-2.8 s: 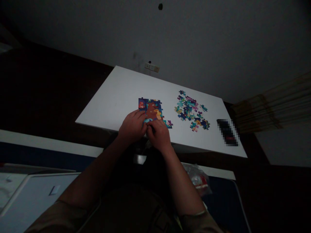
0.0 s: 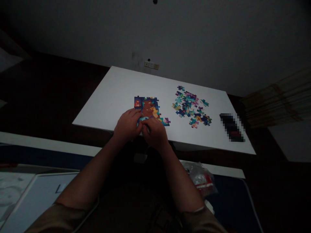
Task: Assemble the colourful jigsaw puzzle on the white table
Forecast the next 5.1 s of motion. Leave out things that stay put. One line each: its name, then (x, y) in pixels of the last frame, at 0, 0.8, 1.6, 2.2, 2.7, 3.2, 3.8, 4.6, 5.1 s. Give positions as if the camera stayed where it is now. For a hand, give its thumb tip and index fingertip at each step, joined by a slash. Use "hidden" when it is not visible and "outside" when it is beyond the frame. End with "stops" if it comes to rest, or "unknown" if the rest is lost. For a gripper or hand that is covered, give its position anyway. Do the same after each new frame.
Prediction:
teal, pink and orange puzzle piece: (193, 123) (193, 123) (191, 121) (189, 120) (186, 119) (182, 122) (185, 125) hidden hidden
blue and purple puzzle piece: (181, 113) (181, 113) (181, 113) (181, 113) (181, 113) (181, 113) (181, 113) (177, 113) (173, 120)
right hand: (143, 126)/(139, 126) (142, 126)/(138, 126) (183, 125)/(179, 120) (192, 124)/(190, 122) (186, 124)/(184, 121) (186, 125)/(183, 118) (190, 125)/(185, 121) (176, 115)/(181, 112) (181, 121)/(181, 116)

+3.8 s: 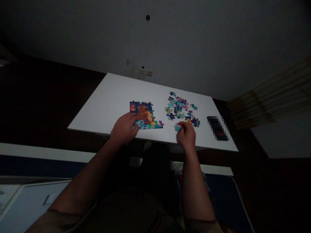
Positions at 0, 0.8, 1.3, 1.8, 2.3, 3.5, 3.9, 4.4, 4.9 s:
blue and purple puzzle piece: (171, 116) (170, 116) (166, 122) (166, 121) (169, 120) stops
navy and green puzzle piece: (196, 122) (196, 122) (196, 122) (196, 122) (196, 122) (200, 125) (197, 126) (186, 127) (186, 128)
right hand: (182, 127)/(177, 124) (169, 119)/(174, 115) (174, 124)/(173, 119) (169, 126)/(167, 119) (171, 123)/(171, 119) (196, 126)/(198, 124) (195, 127)/(194, 124) (187, 130)/(186, 126) (200, 130)/(199, 124)

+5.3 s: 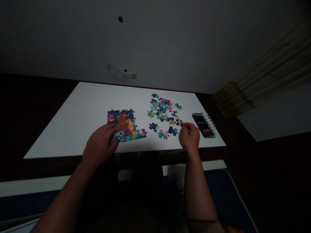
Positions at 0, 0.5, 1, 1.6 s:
yellow and dark blue puzzle piece: (172, 121) (170, 119) (165, 117) (166, 122)
right hand: (184, 127)/(182, 126) (168, 122)/(167, 116) (169, 121)/(164, 117) (174, 124)/(167, 121)

